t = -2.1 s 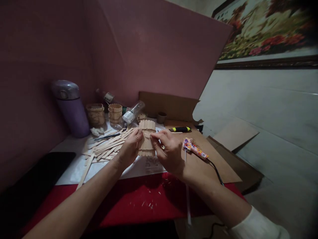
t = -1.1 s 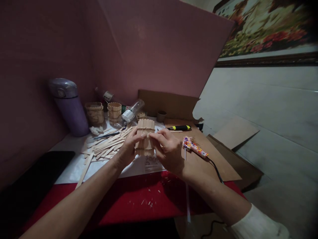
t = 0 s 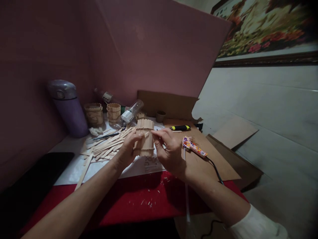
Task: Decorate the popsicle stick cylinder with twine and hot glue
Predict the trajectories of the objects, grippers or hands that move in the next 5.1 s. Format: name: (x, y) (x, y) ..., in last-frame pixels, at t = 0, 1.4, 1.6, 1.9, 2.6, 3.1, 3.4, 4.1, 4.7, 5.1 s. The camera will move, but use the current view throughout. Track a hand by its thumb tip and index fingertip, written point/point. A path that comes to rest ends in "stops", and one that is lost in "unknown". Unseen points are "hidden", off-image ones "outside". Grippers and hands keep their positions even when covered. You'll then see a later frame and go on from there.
left hand: (144, 134)/(148, 130) (143, 130)/(145, 122) (142, 129)/(145, 123) (141, 128)/(145, 124) (142, 131)/(141, 122) (142, 131)/(140, 121) (143, 130)/(145, 125) (148, 135)/(150, 129) stops
right hand: (155, 137)/(150, 133) (149, 140)/(148, 138) (149, 140)/(148, 137) (148, 140)/(149, 137) (148, 139)/(149, 139) (147, 140)/(148, 140) (156, 134)/(153, 130) (151, 134)/(153, 133) (149, 135)/(151, 133) (155, 132)/(153, 134)

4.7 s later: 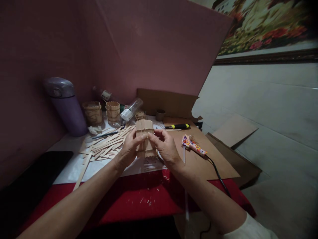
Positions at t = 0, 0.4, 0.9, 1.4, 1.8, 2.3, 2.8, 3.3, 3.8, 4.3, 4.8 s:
popsicle stick cylinder with twine bands: (146, 139) (146, 138) (146, 139) (145, 138) (139, 135) (149, 134) (162, 127) (161, 128) (160, 127) (178, 120) (163, 127)
left hand: (147, 134)/(149, 128) (147, 133)/(151, 128) (144, 131)/(150, 127) (144, 130)/(147, 125) (135, 125)/(140, 125) (142, 129)/(143, 124) (135, 130)/(135, 136) (147, 138)/(146, 143) (154, 145)/(152, 148) (159, 152)/(153, 159) (145, 144)/(150, 139)
right hand: (149, 134)/(150, 132) (154, 130)/(152, 133) (153, 131)/(151, 131) (148, 135)/(149, 131) (156, 128)/(152, 135) (145, 145)/(149, 132) (159, 134)/(163, 127) (159, 132)/(161, 130) (160, 132)/(161, 130) (176, 124)/(177, 122) (161, 132)/(165, 128)

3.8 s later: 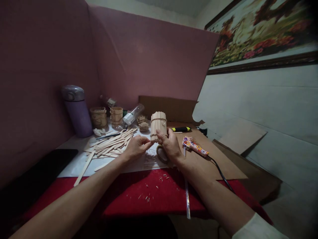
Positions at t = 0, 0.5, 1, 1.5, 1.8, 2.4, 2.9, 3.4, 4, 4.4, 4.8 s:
popsicle stick cylinder with twine bands: (158, 125) (176, 120) (161, 125) (156, 129) (152, 131) (153, 137) stops
left hand: (153, 143)/(152, 147) (157, 149)/(152, 156) (145, 143)/(150, 138) (146, 129)/(141, 134) (151, 133)/(153, 128) (151, 133)/(156, 128) stops
right hand: (158, 129)/(160, 129) (174, 122)/(176, 122) (159, 130)/(164, 128) (151, 136)/(161, 127) (148, 141)/(160, 128) (158, 130)/(154, 129) (155, 133)/(154, 128) stops

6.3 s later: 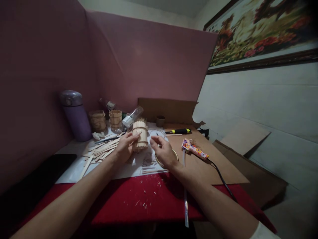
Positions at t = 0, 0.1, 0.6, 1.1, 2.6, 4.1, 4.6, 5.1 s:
popsicle stick cylinder with twine bands: (140, 136) (141, 136) (134, 133) (141, 127) (138, 124) stops
left hand: (142, 135)/(140, 132) (143, 135)/(142, 132) (139, 133)/(133, 130) (144, 130)/(137, 125) (147, 146)/(157, 138) (128, 152)/(126, 153) (132, 150)/(128, 152) (131, 151)/(126, 152)
right hand: (150, 140)/(149, 138) (144, 148)/(145, 138) (146, 149)/(146, 137) (151, 145)/(149, 139) (150, 152)/(151, 161) (168, 134)/(165, 142) (176, 128)/(172, 136) (172, 130)/(169, 139)

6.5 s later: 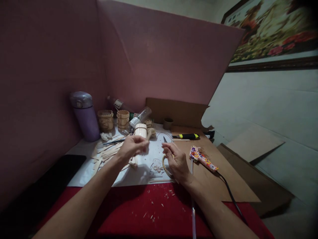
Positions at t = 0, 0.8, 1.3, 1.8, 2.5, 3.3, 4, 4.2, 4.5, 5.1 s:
popsicle stick cylinder with twine bands: (141, 133) (144, 131) (152, 134) (153, 132) (155, 132) (151, 132) (141, 135) stops
short popsicle stick piece: hidden hidden hidden hidden hidden hidden (138, 132) (136, 132) (130, 125) (150, 134)
left hand: (149, 142)/(146, 147) (136, 130)/(136, 137) (146, 137)/(146, 143) (145, 137)/(147, 144) (147, 138)/(148, 143) (146, 137)/(146, 142) (139, 132)/(142, 137) (139, 132)/(141, 137) (136, 127)/(138, 131) (150, 138)/(152, 146)
right hand: (165, 148)/(161, 146) (139, 137)/(146, 133) (152, 139)/(157, 137) (151, 139)/(157, 136) (150, 139)/(155, 136) (147, 140)/(156, 134) (170, 162)/(171, 158) (172, 163)/(171, 154) (168, 151)/(173, 147) (170, 153)/(158, 156)

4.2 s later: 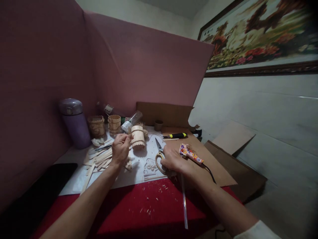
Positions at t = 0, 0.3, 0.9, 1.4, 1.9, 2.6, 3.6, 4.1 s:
gold-handled scissors: (161, 153) (163, 147) (157, 152) (156, 151) (156, 151) (155, 151) (154, 153) (153, 155)
short popsicle stick piece: (129, 135) (123, 129) (142, 136) (144, 139) (145, 140) (145, 139) (144, 139) (142, 139)
left hand: (131, 135)/(134, 140) (128, 130)/(130, 134) (142, 140)/(145, 147) (144, 141)/(146, 150) (146, 141)/(147, 152) (148, 141)/(148, 152) (147, 140)/(147, 151) (144, 139)/(144, 149)
right hand: (164, 161)/(163, 154) (160, 151)/(164, 147) (161, 150)/(151, 156) (160, 157)/(151, 159) (160, 157)/(151, 159) (162, 157)/(149, 161) (153, 157)/(149, 160) (147, 162)/(147, 160)

